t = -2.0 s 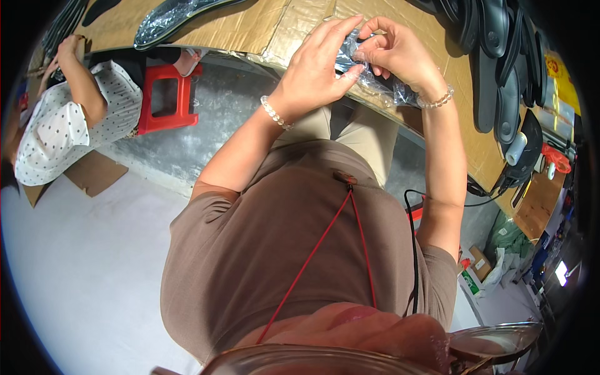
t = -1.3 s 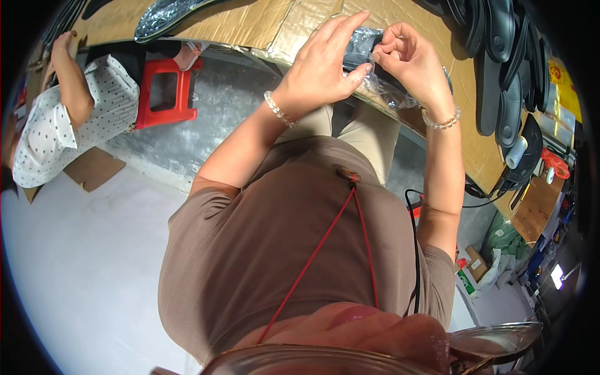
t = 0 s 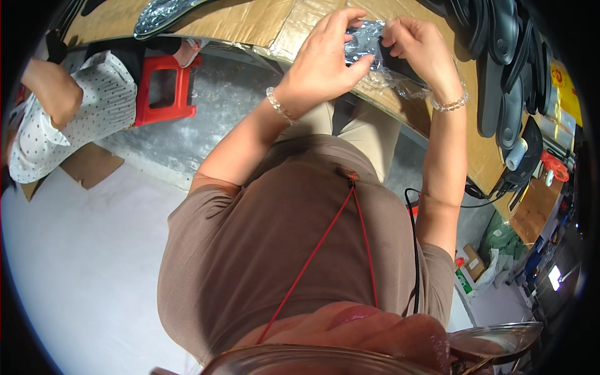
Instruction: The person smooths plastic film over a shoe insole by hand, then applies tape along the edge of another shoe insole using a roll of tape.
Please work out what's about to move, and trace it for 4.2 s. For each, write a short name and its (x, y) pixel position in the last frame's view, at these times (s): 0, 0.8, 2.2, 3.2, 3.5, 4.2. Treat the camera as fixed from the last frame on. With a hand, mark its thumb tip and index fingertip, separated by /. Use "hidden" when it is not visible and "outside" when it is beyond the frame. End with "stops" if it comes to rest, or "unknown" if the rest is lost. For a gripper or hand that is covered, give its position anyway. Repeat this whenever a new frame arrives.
black insole wrapped in plastic film: (377, 47) (381, 48) (402, 46) (402, 58) (400, 56) (398, 46)
left hand: (366, 57)/(360, 18) (357, 48)/(363, 17) (391, 78)/(395, 60) (398, 50)/(399, 48) (396, 52)/(396, 48) (402, 46)/(406, 28)
right hand: (382, 26)/(387, 38) (383, 77)/(388, 46) (436, 87)/(438, 79) (426, 37)/(416, 40) (427, 37)/(417, 40) (413, 30)/(411, 31)

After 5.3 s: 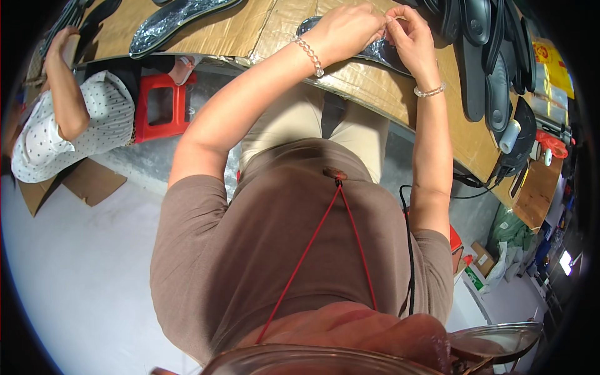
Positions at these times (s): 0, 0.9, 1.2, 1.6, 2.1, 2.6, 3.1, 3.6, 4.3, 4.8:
left hand: (378, 32)/(374, 28) (354, 55)/(384, 41) (353, 56)/(378, 49) (357, 56)/(377, 51) (372, 67)/(391, 47) stops
right hand: (385, 18)/(384, 19) (377, 24)/(377, 27) (377, 23)/(380, 27) (377, 21)/(381, 22) (417, 50)/(424, 44) (431, 33)/(432, 29) (417, 41)/(425, 40) (415, 40)/(427, 34) (409, 33)/(413, 21) (392, 35)/(395, 19)

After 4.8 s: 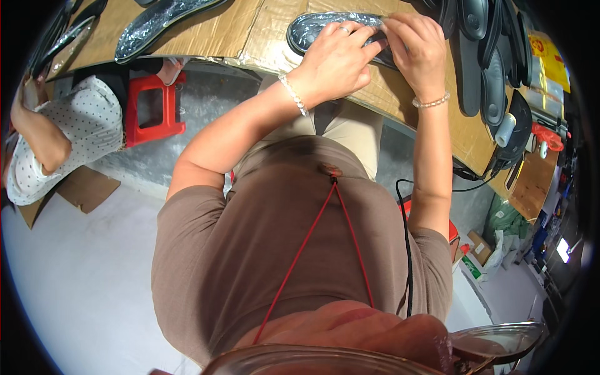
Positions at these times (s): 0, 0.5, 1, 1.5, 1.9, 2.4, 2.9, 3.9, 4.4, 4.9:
left hand: (362, 66)/(381, 43) (361, 63)/(384, 41) (361, 62)/(384, 41) (360, 63)/(381, 41) (361, 63)/(377, 42) (364, 66)/(368, 43) (351, 24)/(345, 7) (349, 37)/(338, 15) (345, 35)/(336, 14) (341, 37)/(338, 15)
right hand: (387, 30)/(390, 13) (404, 36)/(417, 37) (394, 57)/(410, 55) (399, 57)/(404, 54) (385, 36)/(389, 24) (376, 41)/(380, 37) (373, 36)/(382, 33) (355, 25)/(357, 11) (350, 16)/(353, 11) (356, 33)/(359, 22)

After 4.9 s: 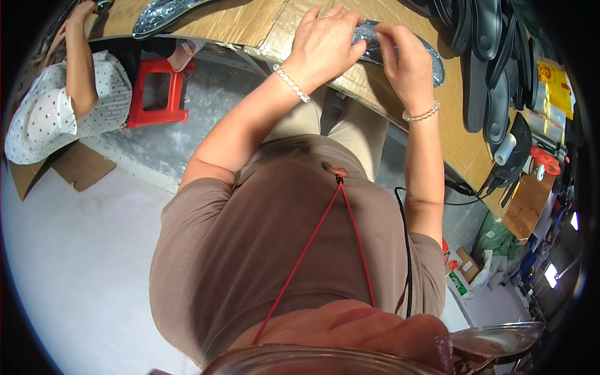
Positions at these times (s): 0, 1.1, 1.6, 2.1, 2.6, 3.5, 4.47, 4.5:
left hand: (361, 42)/(360, 20) (364, 54)/(365, 47) (358, 65)/(364, 53) (387, 77)/(407, 57) (374, 68)/(399, 59) (315, 6)/outside (372, 54)/(375, 20) (368, 54)/(368, 17)
right hand: (375, 40)/(380, 29) (388, 61)/(393, 59) (404, 81)/(425, 56) (399, 80)/(406, 63) (385, 94)/(410, 56) (320, 66)/(329, 20) (417, 65)/(455, 54) (418, 66)/(456, 55)

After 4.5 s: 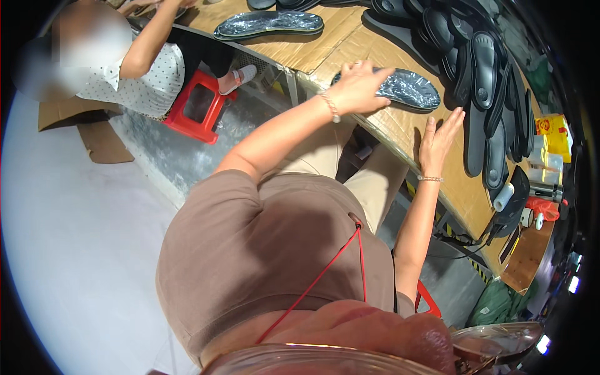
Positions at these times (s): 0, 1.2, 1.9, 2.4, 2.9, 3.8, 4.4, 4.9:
black insole wrapped in plastic film: (390, 87) (273, 11) stops
bare black insole: (495, 153) (495, 153) (495, 153) (495, 153) (495, 153) (495, 153) (495, 153) (497, 138)
left hand: (388, 103)/(391, 73) (265, 23)/(264, 19) (453, 203)/(452, 232) (480, 266)/(480, 204) (508, 299)/(495, 275) (499, 330)/(473, 323) (506, 241)/(484, 274) (416, 206)/(461, 266)
right hand: (427, 115)/(458, 107) (421, 119)/(437, 109) (453, 155)/(457, 143) (481, 215)/(479, 202) (480, 221)/(477, 207) (511, 225)/(509, 211) (515, 186)/(514, 177) (482, 154)/(503, 155)

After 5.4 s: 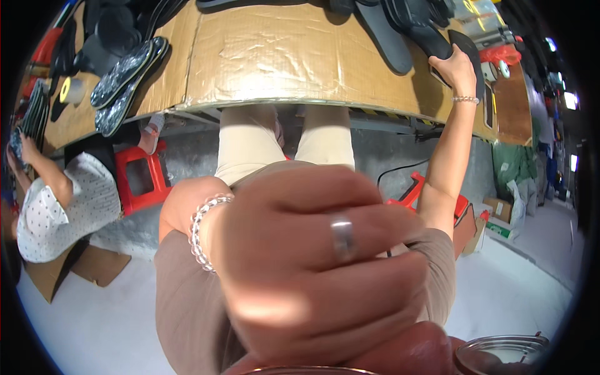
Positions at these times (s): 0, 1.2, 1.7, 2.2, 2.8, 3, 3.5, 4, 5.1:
bare black insole: (422, 30) (347, 52) stops
roll of clear film tape: (454, 69) (454, 69) (454, 69) (454, 69) (454, 69) (454, 69) (454, 69) (455, 69) (332, 106)
left hand: (363, 301)/(400, 288) (270, 345)/(297, 343) (254, 364)/(274, 358) (256, 358)/(269, 351) (263, 368)/(273, 358) (260, 356)/(269, 345) (237, 304)/(251, 286) (256, 229)/(272, 212) (319, 118)/(310, 67)

